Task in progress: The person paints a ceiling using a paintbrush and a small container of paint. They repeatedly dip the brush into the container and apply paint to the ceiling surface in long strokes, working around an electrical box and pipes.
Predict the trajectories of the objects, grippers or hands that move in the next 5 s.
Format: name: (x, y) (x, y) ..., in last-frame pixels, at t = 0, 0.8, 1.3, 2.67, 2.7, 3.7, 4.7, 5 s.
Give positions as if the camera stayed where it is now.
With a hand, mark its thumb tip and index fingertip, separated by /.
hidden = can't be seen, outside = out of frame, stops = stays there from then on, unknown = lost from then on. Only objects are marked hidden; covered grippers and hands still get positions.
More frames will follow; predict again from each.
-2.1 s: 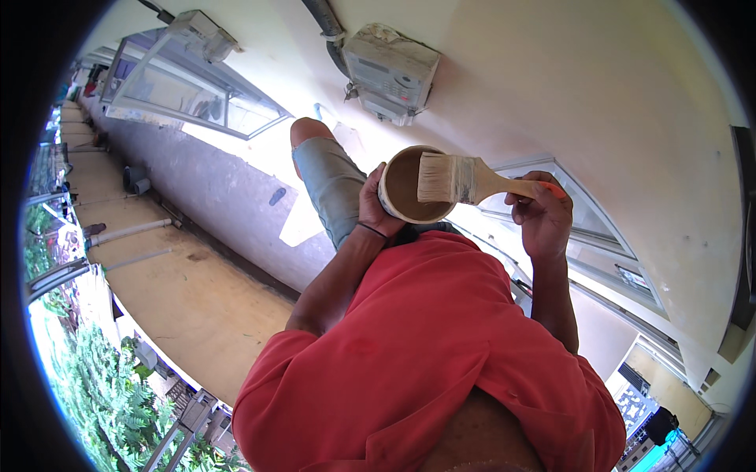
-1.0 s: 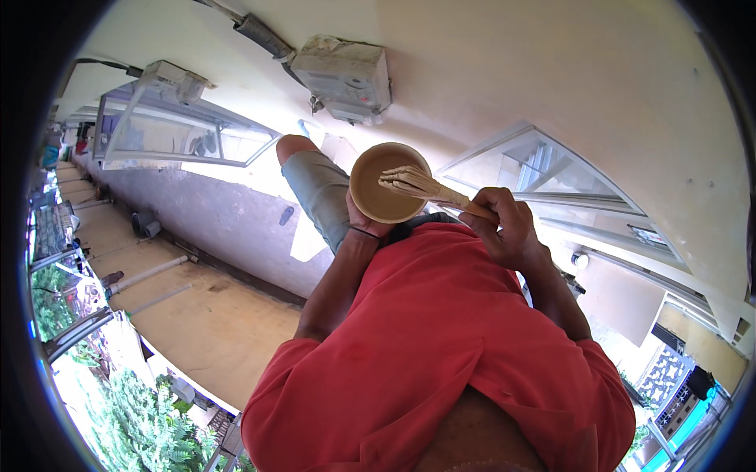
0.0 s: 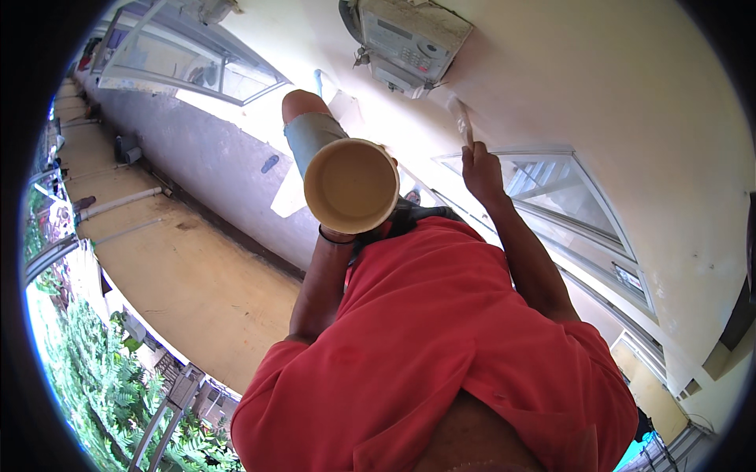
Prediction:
small round paint container: (352, 185) (345, 175) (344, 173) (344, 169) (342, 170) (337, 171) (335, 160) (334, 160)
wooden paintbrush with orange tip: (467, 132) (445, 126) (461, 135) (469, 150) (466, 149) (470, 131) (464, 124) (486, 136)
left hand: (322, 171)/(362, 149) (318, 160)/(360, 138) (318, 159)/(366, 136) (322, 156)/(357, 137) (322, 155)/(359, 137) (314, 157)/(352, 135) (319, 150)/(357, 129) (316, 148)/(354, 127)
right hand: (465, 148)/(472, 150) (444, 136)/(452, 140) (461, 150)/(468, 155) (466, 160)/(473, 166) (466, 161)/(473, 167) (464, 150)/(470, 152) (460, 142)/(467, 147) (482, 157)/(488, 162)

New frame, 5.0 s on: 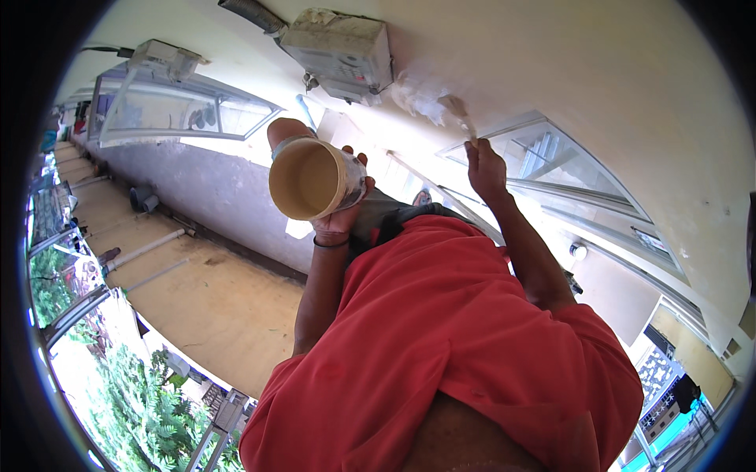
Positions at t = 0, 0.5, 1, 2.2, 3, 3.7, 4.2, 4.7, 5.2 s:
wooden paintbrush with orange tip: (465, 123) (477, 133) (487, 140) (475, 145) (477, 147) (545, 135) (455, 131) (449, 120) (438, 116)
right hand: (466, 145)/(474, 148) (476, 155)/(482, 159) (481, 160)/(489, 164) (479, 161)/(486, 166) (479, 163)/(485, 167) (550, 160)/(545, 171) (457, 145)/(467, 149) (450, 139)/(459, 143) (441, 135)/(450, 140)

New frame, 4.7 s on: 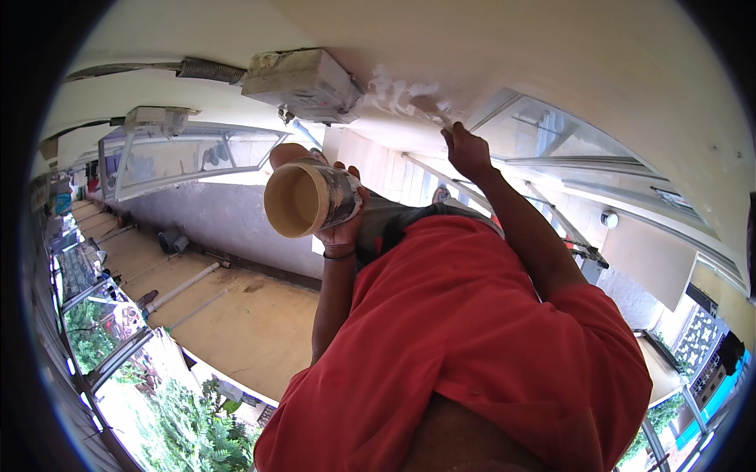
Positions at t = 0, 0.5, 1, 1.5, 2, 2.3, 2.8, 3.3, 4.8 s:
wooden paintbrush with orange tip: (438, 116) (428, 114) (421, 120) (414, 117) (408, 116) (414, 93) (429, 107) (389, 122) (451, 116)
left hand: (300, 191)/(329, 156) (298, 193)/(327, 156) (296, 194)/(317, 162) (297, 196)/(323, 157) (296, 199)/(319, 160) (297, 198)/(314, 170) (294, 201)/(320, 162) (296, 202)/(315, 173) (299, 200)/(315, 171)
right hand: (443, 134)/(454, 136) (434, 132)/(445, 135) (428, 131)/(440, 133) (417, 129)/(430, 129) (413, 128)/(427, 130) (416, 111)/(430, 114) (413, 120)/(423, 126) (385, 122)/(387, 141) (447, 124)/(449, 150)

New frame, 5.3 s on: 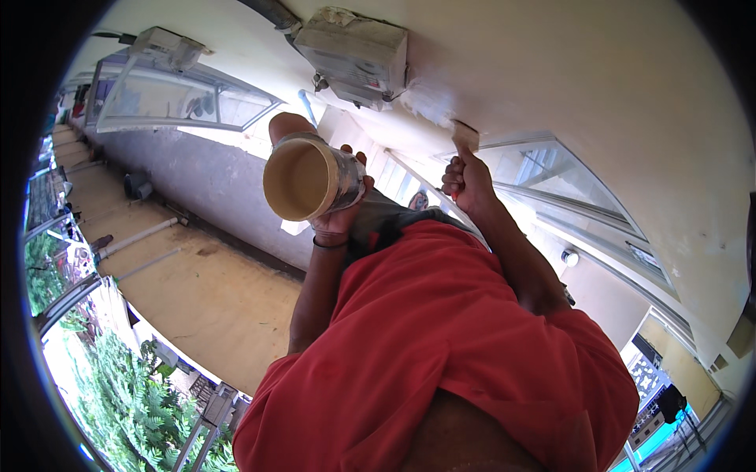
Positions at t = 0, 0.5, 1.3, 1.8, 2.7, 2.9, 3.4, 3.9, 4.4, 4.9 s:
wooden paintbrush with orange tip: (463, 146) (563, 164) (477, 155) (537, 160) (421, 123) (440, 124) (425, 139) (457, 146) (429, 125) (456, 168)
left hand: (297, 171)/(328, 139) (301, 170)/(328, 144) (298, 169)/(327, 143) (302, 167)/(330, 135) (298, 177)/(323, 147) (299, 180)/(325, 148) (300, 183)/(325, 156) (299, 176)/(326, 149) (300, 171)/(325, 147) (297, 170)/(321, 146)
right hand: (463, 142)/(460, 162) (564, 181)/(528, 204) (479, 152)/(474, 172) (542, 169)/(524, 200) (421, 115)/(419, 133) (444, 129)/(435, 158) (420, 146)/(423, 162) (452, 157)/(459, 169) (430, 138)/(442, 144) (455, 178)/(462, 190)

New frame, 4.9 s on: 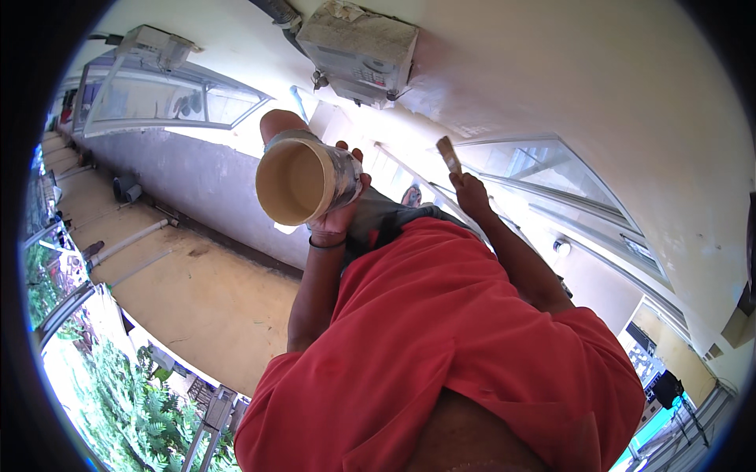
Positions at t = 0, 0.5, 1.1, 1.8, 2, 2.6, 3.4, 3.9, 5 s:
small round paint container: (306, 179) (303, 181) (306, 175) (307, 171) (309, 172) (309, 181) (309, 175) (311, 173) (316, 168)
wooden paintbrush with orange tip: (452, 163) (485, 161) (475, 161) (493, 149) (549, 160) (447, 132) (430, 149) (466, 117) (477, 179)
left hand: (295, 170)/(319, 144) (292, 170)/(315, 145) (293, 170)/(327, 132) (295, 166)/(330, 131) (297, 167)/(328, 131) (295, 171)/(322, 145) (291, 176)/(319, 144) (291, 175)/(317, 142) (292, 173)/(326, 142)
right hand: (451, 173)/(458, 184) (482, 174)/(486, 189) (467, 171)/(470, 183) (494, 149)/(488, 166) (553, 173)/(534, 196) (444, 125)/(450, 138) (430, 149)/(429, 166) (473, 118)/(472, 135) (476, 211)/(469, 183)

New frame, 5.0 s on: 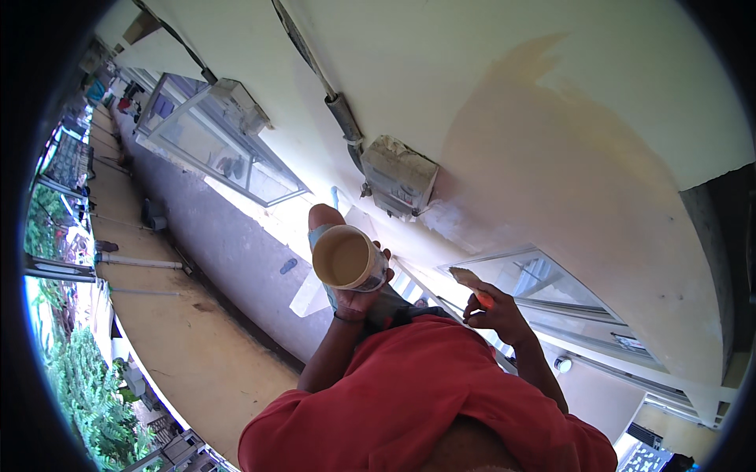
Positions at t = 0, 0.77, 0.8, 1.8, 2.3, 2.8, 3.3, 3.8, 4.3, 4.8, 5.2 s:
small round paint container: (348, 258) (357, 271) (359, 272) (357, 254) (373, 251) (381, 256) (391, 282) (409, 298) (334, 332) (319, 282) (351, 243)
wooden paintbrush with orange tip: (474, 284) (494, 278) (495, 278) (508, 276) (527, 307) (544, 336) (533, 347) (534, 344) (525, 347) (523, 339) (483, 263)
left hand: (328, 258)/(359, 240) (335, 263)/(370, 248) (337, 264)/(373, 248) (357, 249)/(389, 238) (382, 249)/(412, 239) (388, 255)/(417, 244) (367, 265)/(410, 260) (376, 283)/(400, 277) (317, 314)/(347, 284) (297, 271)/(325, 241) (316, 240)/(341, 221)
right hand: (471, 310)/(467, 287) (517, 274)/(511, 270) (515, 276)/(511, 270) (538, 276)/(531, 266) (516, 316)/(525, 309) (530, 349)/(531, 343) (529, 348)/(528, 347) (528, 340)/(529, 345) (522, 343)/(523, 345) (522, 345)/(523, 335) (503, 259)/(498, 255)

